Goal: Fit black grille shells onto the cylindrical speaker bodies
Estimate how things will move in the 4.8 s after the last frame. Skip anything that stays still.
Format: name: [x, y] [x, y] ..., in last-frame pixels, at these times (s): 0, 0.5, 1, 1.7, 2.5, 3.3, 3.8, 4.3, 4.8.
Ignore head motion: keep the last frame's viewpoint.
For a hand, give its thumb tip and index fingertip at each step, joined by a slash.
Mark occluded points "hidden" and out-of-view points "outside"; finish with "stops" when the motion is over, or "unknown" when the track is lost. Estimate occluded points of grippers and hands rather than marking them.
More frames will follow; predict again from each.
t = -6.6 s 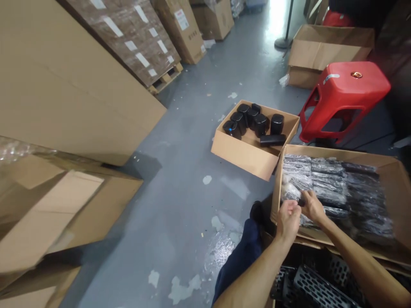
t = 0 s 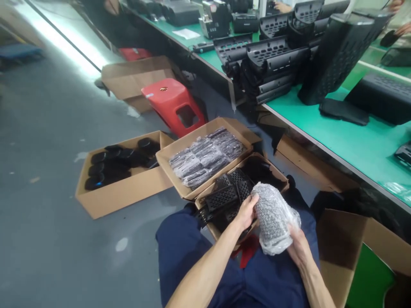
bubble wrap bag: [275, 219] [262, 231] [269, 226] [283, 207] [262, 197] [270, 192] [252, 189] [256, 215] [249, 216]
black perforated grille shell: [273, 216] [250, 232] [252, 226] hidden hidden hidden hidden hidden hidden
left hand: [255, 192]/[257, 194] [240, 211]/[242, 206] [244, 198]/[246, 203] [255, 167]/[251, 169] [257, 178]/[251, 186] [277, 171]/[262, 178] [262, 167]/[251, 178] [243, 222]/[233, 216] [235, 200]/[233, 203]
right hand: [287, 223]/[283, 217] [288, 216]/[287, 203] [269, 222]/[269, 208] [293, 209]/[289, 205] [276, 202]/[276, 202] [264, 191]/[252, 192] [269, 187]/[258, 187] unknown

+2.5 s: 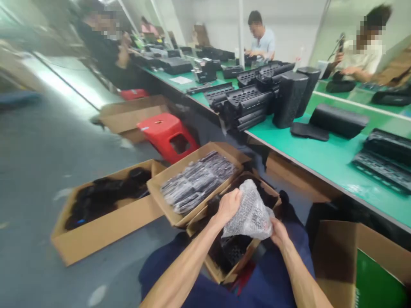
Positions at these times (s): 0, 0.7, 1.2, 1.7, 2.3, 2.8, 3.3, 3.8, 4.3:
bubble wrap bag: [249, 214] [251, 206] [239, 207] [244, 232] [238, 236] [210, 227] [182, 217] [169, 210] [189, 222]
clear plastic bag: hidden hidden hidden hidden hidden hidden hidden [200, 188] [208, 193]
black perforated grille shell: hidden hidden hidden hidden [251, 211] [237, 201] stops
flat black plastic panel: hidden hidden hidden hidden hidden hidden hidden [200, 188] [208, 193]
left hand: [241, 195]/[236, 204] [254, 186]/[245, 194] [244, 184]/[236, 195] [231, 241]/[221, 236] [224, 220]/[222, 224] unknown
right hand: [264, 218]/[265, 218] [254, 209]/[243, 212] [258, 205]/[248, 206] unknown

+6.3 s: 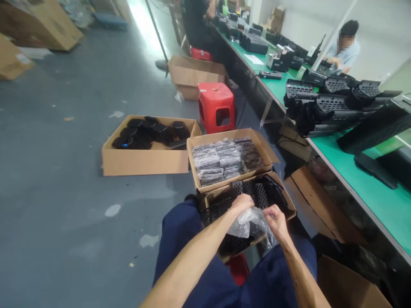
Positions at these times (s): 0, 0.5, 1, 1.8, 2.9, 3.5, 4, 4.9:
bubble wrap bag: hidden [241, 232] [255, 222] [229, 224] hidden [253, 195] [264, 191] [269, 190]
clear plastic bag: [262, 228] [264, 227] [267, 218] [249, 225] [264, 204] [277, 199] [280, 202] [252, 209]
right hand: [266, 215]/[263, 216] [259, 233]/[257, 235] [271, 221]/[272, 218] [268, 224]/[267, 231] [278, 203]/[272, 199] [297, 197]/[289, 195] [306, 195]/[295, 193] [266, 191]/[258, 193]

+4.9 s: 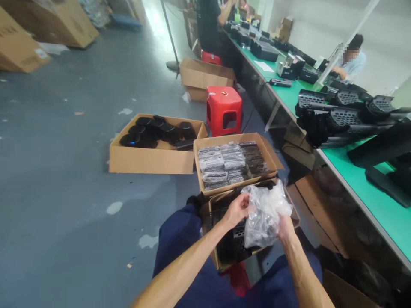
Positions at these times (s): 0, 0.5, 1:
bubble wrap bag: [277, 201] [241, 204] [255, 220]
clear plastic bag: [260, 221] [241, 209] [259, 221]
left hand: [253, 208]/[251, 199] [245, 200]/[245, 198] [253, 221]/[254, 216]

